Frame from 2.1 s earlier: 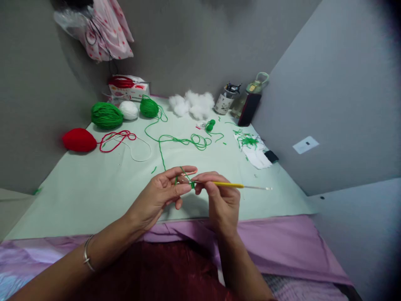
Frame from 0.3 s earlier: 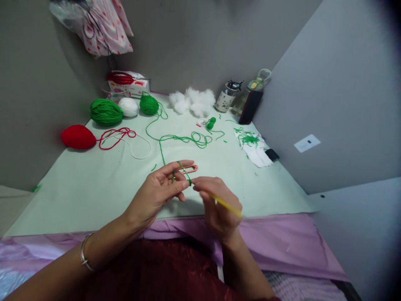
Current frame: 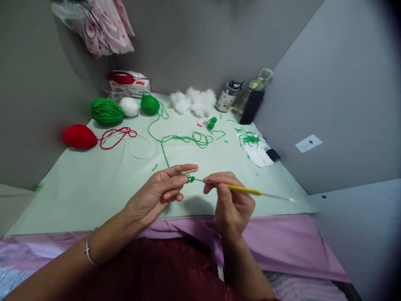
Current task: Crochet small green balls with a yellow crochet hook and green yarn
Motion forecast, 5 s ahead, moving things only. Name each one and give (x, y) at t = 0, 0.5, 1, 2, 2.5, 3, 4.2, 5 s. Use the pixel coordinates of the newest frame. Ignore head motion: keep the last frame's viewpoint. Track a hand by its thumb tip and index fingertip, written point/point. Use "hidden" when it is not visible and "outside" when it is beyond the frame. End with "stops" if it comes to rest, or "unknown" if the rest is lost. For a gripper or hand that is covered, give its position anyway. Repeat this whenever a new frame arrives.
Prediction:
yellow crochet hook: (242, 190) (242, 184) (231, 186) (227, 207) (224, 217) (226, 225) (224, 191) (221, 189)
small green crochet piece with working yarn: (191, 179) (191, 178) (193, 181) (192, 180) (193, 181) (193, 182) (197, 185) (195, 185)
left hand: (194, 178)/(198, 169) (192, 179)/(197, 169) (196, 180)/(199, 170) (195, 179)/(196, 170) (196, 179)/(197, 173) (197, 179)/(199, 171) (199, 188)/(202, 169) (195, 180)/(200, 168)
right hand: (215, 182)/(205, 179) (220, 179)/(211, 177) (210, 180)/(201, 179) (204, 189)/(197, 185) (203, 193)/(196, 186) (203, 200)/(196, 191) (199, 185)/(199, 184) (197, 183)/(198, 182)

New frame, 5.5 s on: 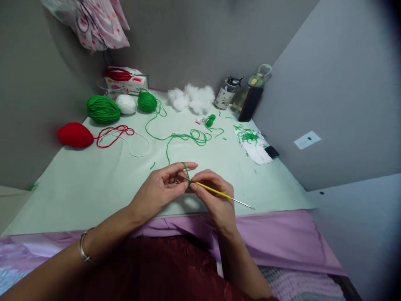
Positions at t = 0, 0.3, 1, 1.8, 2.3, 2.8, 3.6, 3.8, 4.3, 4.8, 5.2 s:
yellow crochet hook: (215, 191) (217, 189) (215, 188) (222, 191) (219, 188) (219, 192) (223, 187) (229, 179) (220, 221) (238, 185) (220, 199)
small green crochet piece with working yarn: (190, 185) (191, 187) (192, 193) (195, 184) (195, 188) (193, 179) (190, 178) stops
left hand: (193, 182)/(198, 168) (192, 183)/(198, 167) (191, 192)/(202, 170) (189, 179)/(197, 165) (193, 181)/(196, 171) (194, 180)/(196, 167) (193, 176)/(193, 159) (192, 175)/(195, 160) (192, 177)/(190, 158) (194, 178)/(195, 159) (192, 174)/(197, 164)
right hand: (190, 185)/(193, 183) (191, 184)/(195, 184) (193, 189)/(198, 189) (197, 184)/(203, 183) (198, 185)/(203, 184) (194, 177)/(200, 179) (199, 178)/(195, 176) (208, 176)/(202, 176) (193, 193)/(187, 181) (213, 178)/(202, 179) (197, 183)/(191, 175)

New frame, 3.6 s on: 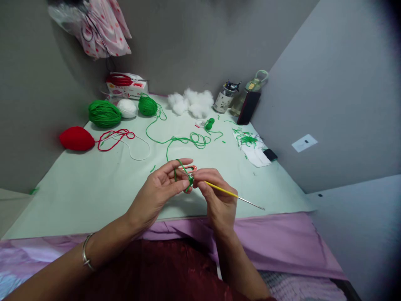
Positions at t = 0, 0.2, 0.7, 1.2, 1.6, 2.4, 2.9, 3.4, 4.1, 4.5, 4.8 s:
yellow crochet hook: (222, 190) (228, 182) (220, 223) (236, 187) (220, 201) (198, 216) (214, 205) (226, 184) (231, 183) (208, 210) (225, 179)
right hand: (198, 181)/(195, 179) (207, 179)/(202, 179) (193, 196)/(187, 184) (212, 181)/(202, 182) (197, 185)/(191, 178) (192, 192)/(182, 184) (194, 186)/(186, 180) (204, 178)/(196, 177) (210, 178)/(200, 178) (198, 185)/(190, 178) (204, 172)/(196, 171)

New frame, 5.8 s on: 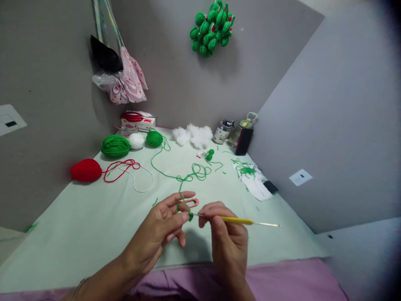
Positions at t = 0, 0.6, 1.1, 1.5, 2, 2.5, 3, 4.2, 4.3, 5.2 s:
yellow crochet hook: (236, 221) (230, 223) (232, 228) (209, 261) (198, 259) (228, 220) (195, 263) (229, 211) (232, 212) (199, 262)
right hand: (213, 215)/(203, 217) (208, 213)/(197, 214) (208, 219)/(196, 216) (194, 227)/(182, 220) (190, 229)/(181, 219) (205, 212)/(197, 213) (191, 231)/(178, 221) (211, 208)/(202, 210) (215, 211)/(203, 212) (193, 227)/(187, 222)

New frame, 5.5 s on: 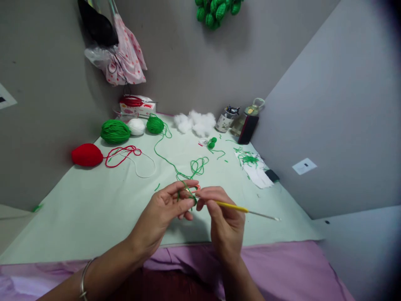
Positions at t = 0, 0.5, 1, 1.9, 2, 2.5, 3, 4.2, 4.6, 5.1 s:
yellow crochet hook: (232, 207) (235, 203) (230, 222) (237, 229) (236, 233) (222, 243) (239, 212) (230, 202) stops
left hand: (197, 197)/(198, 183) (194, 196)/(194, 183) (196, 200)/(196, 187) (191, 201)/(196, 190) (189, 201)/(195, 191) (191, 200)/(193, 183) (192, 196)/(192, 179) (198, 198)/(200, 188) (198, 198)/(198, 184) (198, 196)/(195, 176)
right hand: (210, 198)/(201, 198) (215, 196)/(205, 196) (207, 207)/(196, 206) (207, 213)/(198, 210) (206, 213)/(196, 212) (199, 214)/(189, 209) (216, 204)/(207, 202) (209, 197)/(201, 195) stops

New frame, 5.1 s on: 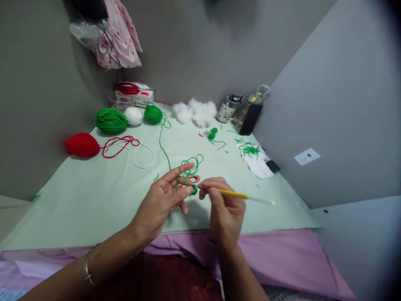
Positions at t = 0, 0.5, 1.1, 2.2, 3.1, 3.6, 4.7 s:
yellow crochet hook: (232, 194) (234, 195) (239, 192) (239, 190) (234, 197) (242, 195) (242, 201)
left hand: (197, 186)/(195, 166) (198, 186)/(199, 177) (195, 184)/(197, 174) (196, 191)/(198, 177) (199, 191)/(199, 173) (196, 184)/(197, 175) (191, 189)/(196, 178)
right hand: (210, 187)/(201, 185) (212, 187)/(206, 185) (217, 186)/(211, 185) (220, 188)/(210, 188) (212, 189)/(203, 189) (217, 189)/(209, 187) (216, 194)/(206, 191)

